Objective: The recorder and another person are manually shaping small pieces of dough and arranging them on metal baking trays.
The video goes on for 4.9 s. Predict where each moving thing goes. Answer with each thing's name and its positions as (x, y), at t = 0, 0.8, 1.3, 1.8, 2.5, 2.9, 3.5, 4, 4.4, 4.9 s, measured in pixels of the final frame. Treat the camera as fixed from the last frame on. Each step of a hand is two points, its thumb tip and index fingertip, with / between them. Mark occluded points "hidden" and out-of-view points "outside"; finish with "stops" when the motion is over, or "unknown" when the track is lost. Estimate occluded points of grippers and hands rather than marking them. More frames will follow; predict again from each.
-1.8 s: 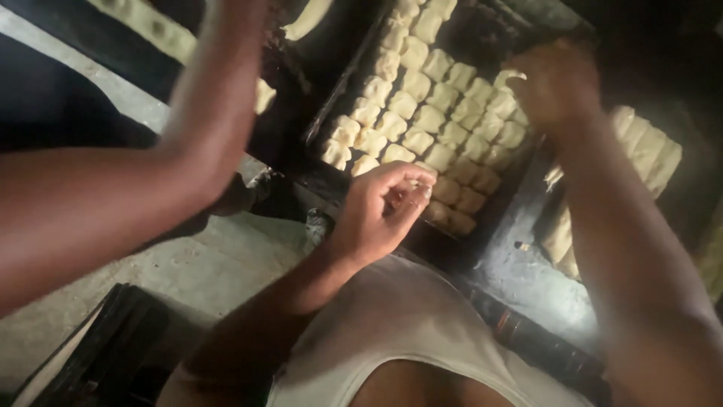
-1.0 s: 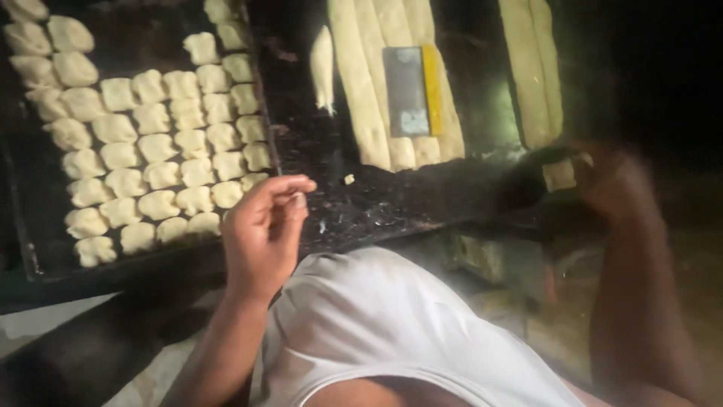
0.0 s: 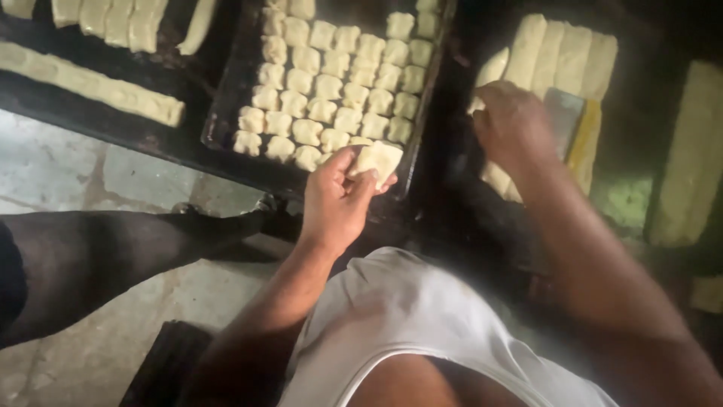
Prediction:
small dough piece: (377, 162) (472, 130) (498, 175) (506, 197) (470, 206) (444, 195) (416, 169) (413, 16) (425, 26) (418, 23)
left hand: (374, 171)/(383, 156) (472, 130)/(473, 120) (499, 189)/(499, 176) (492, 185)/(497, 181) (458, 212)/(437, 210) (438, 203)/(422, 193) (423, 170)/(423, 153) (359, 164)/(351, 130) (335, 173)/(337, 153) (339, 180)/(342, 167)
right hand: (475, 121)/(473, 109) (467, 186)/(462, 182) (513, 165)/(521, 144) (501, 216)/(509, 201) (567, 182)/(558, 191) (474, 185)/(471, 176) (447, 176)/(451, 169) (428, 19)/(431, 5) (442, 33)/(437, 11) (433, 34)/(430, 23)

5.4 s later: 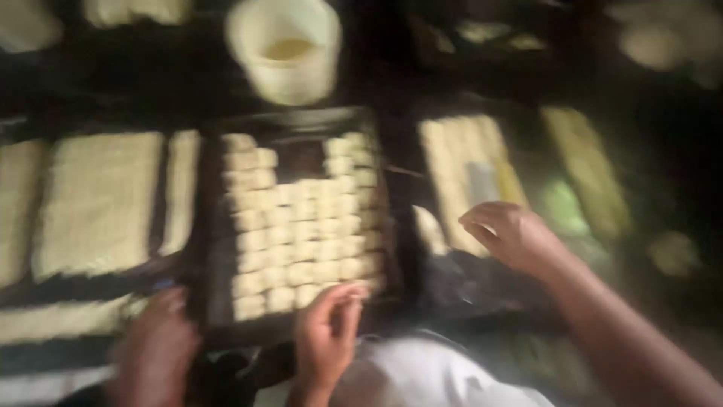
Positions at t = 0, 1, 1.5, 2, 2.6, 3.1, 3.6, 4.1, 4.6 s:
small dough piece: (667, 254) (521, 279) (510, 286) (502, 284) (444, 283) (414, 288) (361, 155) hidden hidden
left hand: (354, 299)/(356, 287) (504, 277)/(505, 270) (512, 288)/(500, 283) (497, 294)/(497, 279) (443, 287)/(422, 252) (377, 310)/(375, 288) (357, 320)/(353, 299) (337, 327)/(333, 309) (382, 297)/(384, 280)
right hand: (472, 225)/(465, 218) (526, 279)/(519, 267) (503, 274)/(498, 256) (499, 298)/(510, 280) (458, 281)/(446, 266) (427, 281)/(419, 275) (371, 160)/(370, 141) (352, 112)/(346, 110) (498, 130)/(482, 123)

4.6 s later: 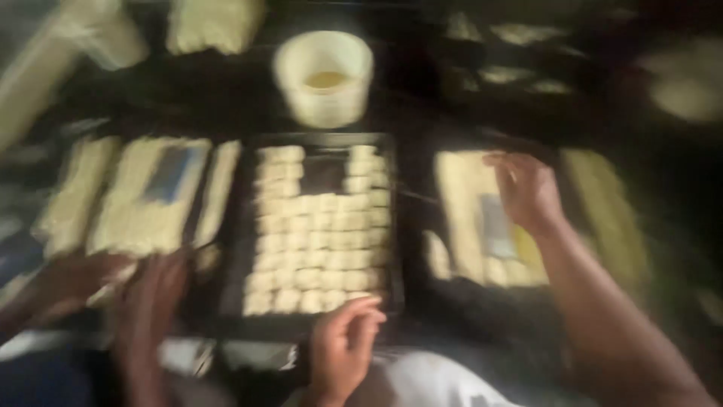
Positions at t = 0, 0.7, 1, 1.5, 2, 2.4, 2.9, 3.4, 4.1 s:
small dough piece: hidden (640, 342) (469, 301) (403, 236) (434, 276) (422, 284) (441, 294) (433, 294) (374, 260)
left hand: (367, 318)/(370, 302) (456, 336)/(458, 323) (460, 309)/(455, 295) (398, 230)/(399, 231) (438, 283)/(441, 272) (413, 270)/(425, 267) (438, 303)/(428, 302) (436, 309)/(439, 281) (366, 317)/(346, 281)
right hand: (497, 173)/(482, 165) (640, 348)/(647, 336) (475, 302)/(468, 291) (398, 283)/(395, 281) (441, 263)/(443, 251) (428, 300)/(434, 285) (456, 287)/(447, 267) (440, 314)/(450, 303) (385, 256)/(385, 245)

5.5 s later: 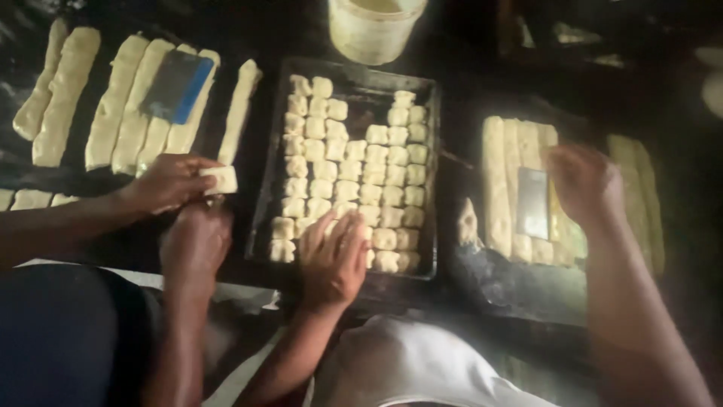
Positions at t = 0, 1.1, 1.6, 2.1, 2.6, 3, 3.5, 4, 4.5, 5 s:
yellow-handled metal dough scraper: (540, 205) (540, 205) (540, 205) (540, 205) (540, 205) (540, 205) (540, 205) (540, 205) (527, 172) (591, 289)
long dough strip: (554, 187) (537, 215) (699, 347) (609, 302) (619, 295) (636, 296) stops
left hand: (369, 238)/(363, 215) (534, 283)/(529, 252) (580, 289)/(591, 278) (560, 304)/(567, 273) (565, 299)/(560, 279) (568, 301)/(569, 272) (561, 293)/(557, 283) (542, 269)/(541, 260) (503, 278)/(510, 270) (533, 273)/(533, 265)
right hand: (545, 155)/(546, 148) (548, 186)/(553, 171) outside (678, 341)/(679, 320) (637, 321)/(651, 298) (610, 311)/(625, 284) (582, 313)/(591, 285) (543, 324)/(546, 293) (519, 173)/(548, 137) (609, 305)/(620, 296)

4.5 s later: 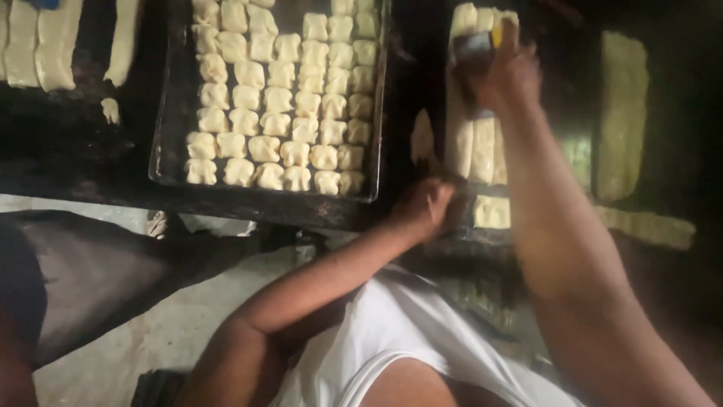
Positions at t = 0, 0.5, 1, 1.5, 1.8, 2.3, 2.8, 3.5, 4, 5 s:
yellow-handled metal dough scraper: (480, 68) (542, 208) (614, 200) (719, 207) (706, 148) (516, 106) stops
small dough piece: hidden (489, 209) (489, 209) (489, 209) (481, 213) (511, 230) (500, 197) (464, 183) (385, 172) hidden
left hand: (446, 200)/(454, 191) (472, 194)/(474, 184) (473, 192)/(477, 183) (495, 199)/(502, 186) (497, 215)/(503, 195) (531, 236)/(514, 185) (530, 206)/(524, 194) (476, 204)/(482, 180) (375, 175)/(350, 136) (307, 207)/(303, 195)
right hand: (474, 71)/(513, 18) (560, 226)/(575, 216) (636, 216)/(641, 206) (711, 217)/(712, 214) (703, 139)/(716, 124) (540, 218)/(521, 202) (537, 218)/(542, 212) (484, 227)/(497, 207) (396, 171)/(385, 155) outside

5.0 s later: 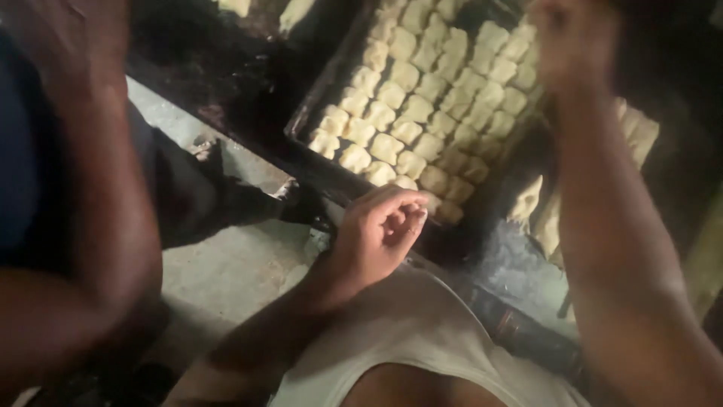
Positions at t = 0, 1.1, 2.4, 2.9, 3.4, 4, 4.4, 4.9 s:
small dough piece: hidden (529, 261) (486, 182) (499, 209) (517, 27) hidden hidden hidden
small dough piece: (628, 324) (628, 324) (628, 324) (628, 324) (627, 326) (626, 329) (625, 332) (514, 228)
left hand: (425, 210)/(426, 199) (560, 277)/(566, 271) (507, 206)/(510, 187) (501, 215)/(495, 207) (436, 231)/(428, 185) (470, 273)/(480, 258) (539, 309)/(546, 294) (501, 226)/(500, 214)
right hand: (553, 19)/(554, 14) (561, 311)/(593, 296) (521, 303)/(510, 290) (514, 232)/(527, 235) (528, 45)/(535, 37) (693, 155)/(693, 143) (611, 339)/(623, 331) (540, 252)/(537, 233)

